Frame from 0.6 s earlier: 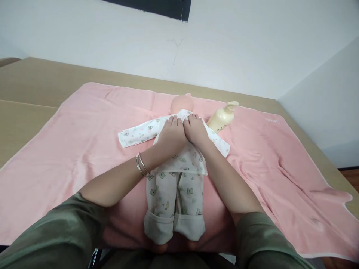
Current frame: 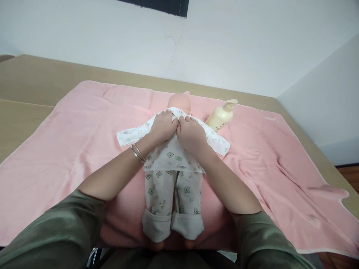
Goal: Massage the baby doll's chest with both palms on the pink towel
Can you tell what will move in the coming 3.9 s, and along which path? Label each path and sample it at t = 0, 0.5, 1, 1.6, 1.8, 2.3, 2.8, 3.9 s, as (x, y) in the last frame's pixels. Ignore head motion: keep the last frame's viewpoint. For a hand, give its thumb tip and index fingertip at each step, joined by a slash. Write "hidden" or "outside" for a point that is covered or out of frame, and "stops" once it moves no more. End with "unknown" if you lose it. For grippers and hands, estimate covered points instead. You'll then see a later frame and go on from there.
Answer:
left hand: (174, 117)/(174, 120) (175, 117)/(175, 117) (174, 119)/(174, 117) (174, 117)/(173, 119) (177, 124)/(175, 123) (175, 115)/(175, 118) (176, 130)/(175, 127) (171, 114)/(179, 112)
right hand: (181, 123)/(178, 124) (181, 120)/(186, 111) (181, 120)/(186, 111) (180, 126)/(177, 122) (183, 120)/(182, 123) (183, 125)/(180, 126) (185, 118)/(185, 117) (180, 121)/(175, 112)

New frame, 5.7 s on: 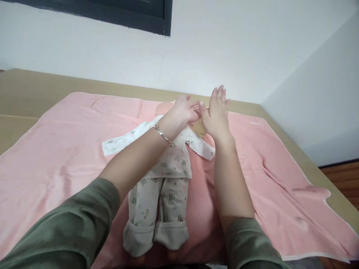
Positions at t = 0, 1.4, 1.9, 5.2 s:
left hand: (191, 96)/(203, 98) (175, 130)/(188, 123) (149, 107)/(177, 99) (89, 92)/(159, 88)
right hand: (199, 102)/(208, 87) (194, 108)/(203, 97) (157, 120)/(167, 89) (109, 167)/(136, 104)

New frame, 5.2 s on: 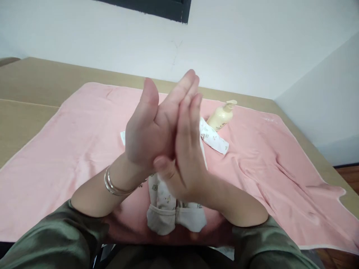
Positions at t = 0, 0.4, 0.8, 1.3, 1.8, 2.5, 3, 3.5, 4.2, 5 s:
left hand: (138, 78)/(193, 77) (181, 104)/(174, 96) (170, 114)/(175, 112) (171, 115)/(177, 115) (171, 116)/(177, 119) (171, 116)/(177, 118) (172, 116)/(176, 118) (171, 116)/(175, 115) stops
right hand: (161, 150)/(180, 92) (193, 116)/(183, 96) (175, 124)/(171, 116) (175, 127)/(176, 115) (178, 123)/(182, 112) (177, 124)/(175, 114) (177, 123)/(174, 113) (179, 121)/(180, 111) (182, 118)/(185, 111) (178, 122)/(183, 113)

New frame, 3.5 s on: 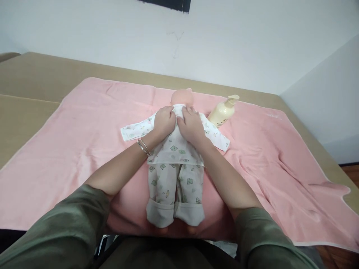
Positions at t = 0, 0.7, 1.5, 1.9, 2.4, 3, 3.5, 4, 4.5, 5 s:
left hand: (172, 112)/(176, 111) (172, 111)/(177, 110) (172, 111)/(177, 110) (173, 111)/(176, 110) (179, 121)/(181, 120) (180, 118)/(180, 114) (180, 116)/(177, 113) (177, 112)/(176, 115) (178, 112)/(176, 112) (179, 114)/(173, 116)
right hand: (179, 117)/(181, 106) (183, 113)/(186, 106) (179, 118)/(184, 109) (182, 115)/(188, 108) (184, 114)/(191, 112) (186, 113)/(189, 114) (186, 114)/(186, 116) (180, 125)/(181, 114) (183, 115)/(188, 107) (186, 115)/(187, 109)

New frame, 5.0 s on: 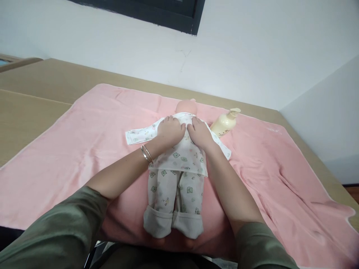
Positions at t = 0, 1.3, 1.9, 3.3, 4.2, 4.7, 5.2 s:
left hand: (182, 123)/(176, 124) (182, 124)/(178, 121) (182, 122)/(179, 122) (182, 125)/(179, 121) (181, 125)/(182, 118) stops
right hand: (189, 123)/(190, 119) (187, 128)/(187, 129) (187, 129)/(186, 126) (186, 123)/(189, 118) stops

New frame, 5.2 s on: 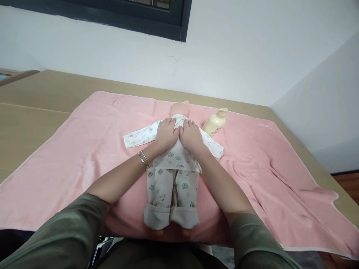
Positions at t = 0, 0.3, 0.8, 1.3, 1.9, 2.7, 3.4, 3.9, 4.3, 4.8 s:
left hand: (175, 127)/(176, 120) (175, 126)/(176, 120) (174, 123)/(173, 124) stops

